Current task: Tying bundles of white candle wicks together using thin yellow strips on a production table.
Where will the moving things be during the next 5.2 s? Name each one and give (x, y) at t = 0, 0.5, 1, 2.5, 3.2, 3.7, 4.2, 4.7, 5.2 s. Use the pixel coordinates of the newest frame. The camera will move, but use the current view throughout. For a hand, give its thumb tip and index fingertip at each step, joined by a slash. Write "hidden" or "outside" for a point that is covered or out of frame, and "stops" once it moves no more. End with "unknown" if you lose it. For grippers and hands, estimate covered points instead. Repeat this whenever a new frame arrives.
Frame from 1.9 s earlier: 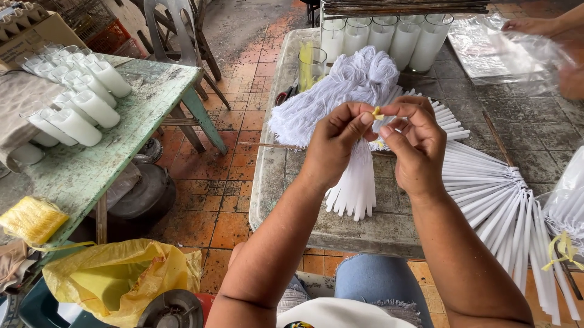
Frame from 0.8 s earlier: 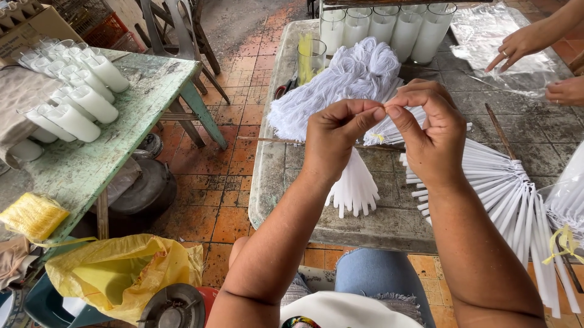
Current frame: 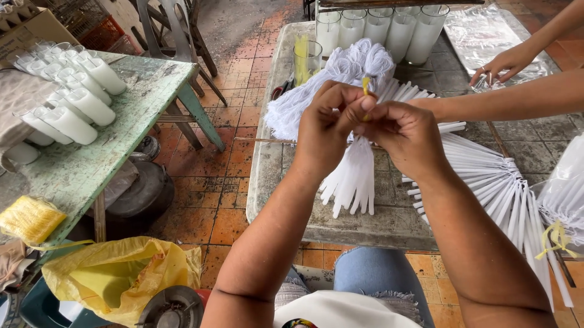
bundle of white candles: (351, 178) (349, 176) (351, 177) (421, 91) stops
thin yellow strip: (366, 91) (370, 108) (388, 111) (374, 133) stops
thin yellow strip: hidden hidden hidden hidden hidden (309, 10) (310, 27) (310, 37) (237, 83)
left hand: (375, 103)/(371, 100) (359, 108)/(360, 110) (383, 108)/(387, 108) (355, 142)/(354, 141) (279, 35)/(289, 27) outside (303, 17)/(306, 15) (289, 14)/(293, 12) (215, 60)/(219, 59)
right hand: (358, 128)/(367, 123) (380, 117)/(378, 112) (425, 123)/(428, 109) (372, 221)/(372, 216) (369, 225)/(370, 220) (368, 224)/(370, 219) (365, 137)/(380, 109) (321, 42)/(325, 41) (352, 58)/(362, 23)

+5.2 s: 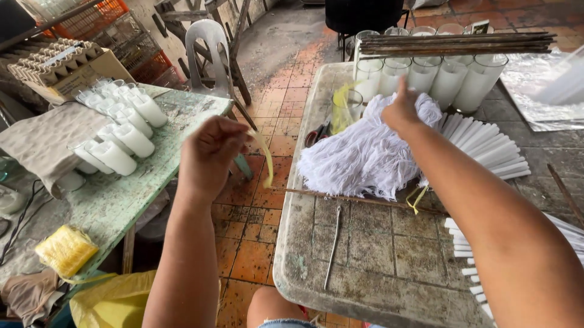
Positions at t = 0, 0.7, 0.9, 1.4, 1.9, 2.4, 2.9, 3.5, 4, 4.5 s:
thin yellow strip: (265, 155) (343, 211) (347, 213) (284, 226) (317, 244) (301, 301) (341, 252) (320, 306) (322, 306) (300, 301)
long metal needle: (333, 248) (333, 248) (333, 248) (333, 248) (329, 245) (344, 242) (361, 240) (350, 237) (347, 238) (336, 238)
left hand: (243, 132)/(247, 131) (351, 216)/(355, 200) (346, 220)/(346, 216) (352, 272)/(348, 225) (315, 246)/(316, 246) (318, 244)/(316, 244) (341, 254)/(342, 252) (348, 239)/(347, 236) (346, 236)/(344, 233) (333, 227)/(330, 226)
right hand: (390, 111)/(402, 77) (352, 207)/(349, 204) (354, 213)/(354, 209) (326, 251)/(328, 245) (334, 229)/(340, 227) (348, 228)/(350, 228) (344, 248)/(345, 251) (362, 250)/(346, 243) (354, 250)/(340, 238) (346, 251)/(333, 236)

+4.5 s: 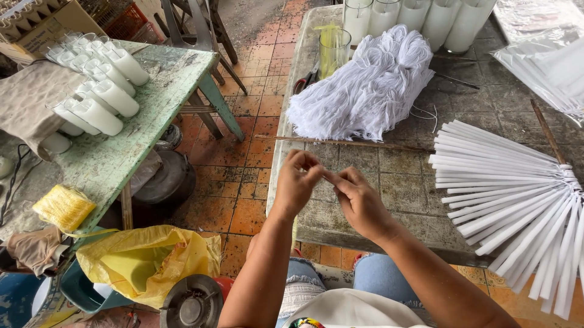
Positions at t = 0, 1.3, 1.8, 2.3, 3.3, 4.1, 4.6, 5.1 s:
thin yellow strip: (294, 232) (271, 210) (270, 211) (269, 212) (266, 212) (266, 212) hidden hidden
long metal needle: (327, 177) (360, 181) stops
bundle of white candles: (511, 193) (511, 193) (511, 193) (560, 214) outside (513, 187) (522, 200) (452, 187)
wooden stick: (560, 160) (569, 187) (577, 190) outside outside outside (544, 143) (545, 144)
left hand: (323, 165)/(320, 165) (325, 183)/(321, 164) (325, 184)/(323, 164) (325, 184)/(322, 163) (327, 182)/(320, 158) (432, 110)/(424, 103) (470, 127)/(482, 123) (477, 139)/(491, 109)
right hand: (335, 187)/(323, 173) outside outside outside outside outside (579, 167)/(578, 142) (562, 162)/(572, 142)

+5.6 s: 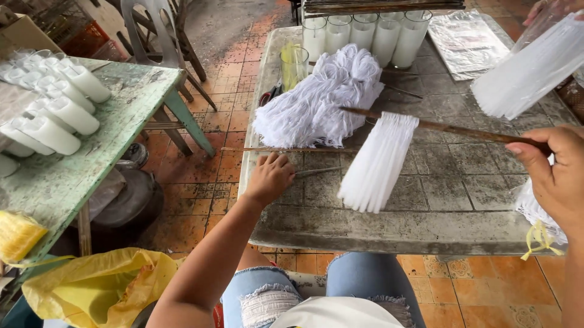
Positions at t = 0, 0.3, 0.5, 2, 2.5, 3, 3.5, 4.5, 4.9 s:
thin yellow strip: hidden hidden hidden (313, 192) (286, 195) (288, 207) (296, 208) stops
long metal needle: (315, 170) (303, 151) (303, 133) (365, 130) (301, 128) (328, 139) (338, 143) (344, 140) (345, 137)
bundle of white candles: (377, 162) (373, 167) (374, 171) (348, 175) (304, 170) (309, 181) (313, 185) (316, 183) (318, 184)
wooden stick: (447, 128) (445, 136) (436, 139) (444, 149) (527, 97) (393, 150) (520, 77) (441, 72) (427, 74)
wooden stick: (297, 149) (297, 149) (297, 149) (297, 149) (297, 149) (337, 153) (521, 85) (442, 76) (425, 76)
left hand: (296, 176)/(293, 171) (270, 150)/(276, 153) (259, 140)/(267, 134) (318, 142)/(318, 137) (270, 140)/(274, 136) (281, 152)/(287, 149) (287, 155)/(295, 152) (294, 152)/(300, 149) (300, 151)/(301, 147)
right hand: (511, 143)/(523, 139) (497, 151)/(509, 146) (489, 150)/(502, 145) (478, 161)/(460, 141) (522, 140)/(527, 125) (361, 157)/(358, 153) (459, 127)/(455, 123) (433, 118)/(437, 112) (429, 107)/(440, 92)

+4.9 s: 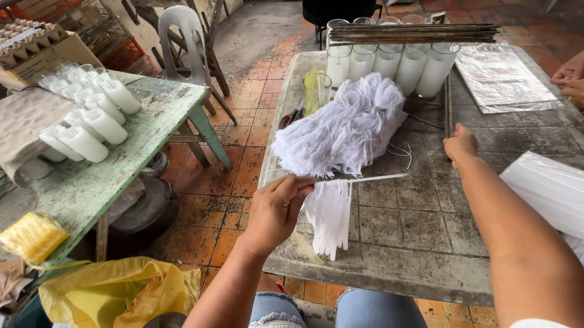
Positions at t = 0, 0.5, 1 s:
thin yellow strip: (306, 248) (309, 216) hidden
long metal needle: (360, 179) (392, 159) (401, 167)
bundle of white candles: (329, 216) (351, 199) (363, 205)
wooden stick: (449, 108) (457, 123) (457, 123)
wooden stick: (446, 111) (454, 123) hidden
left hand: (313, 187)/(315, 183) (342, 157)/(349, 147) (355, 153)/(358, 131)
right hand: (450, 140)/(462, 126) (376, 179)/(360, 179) (358, 161)/(350, 154)

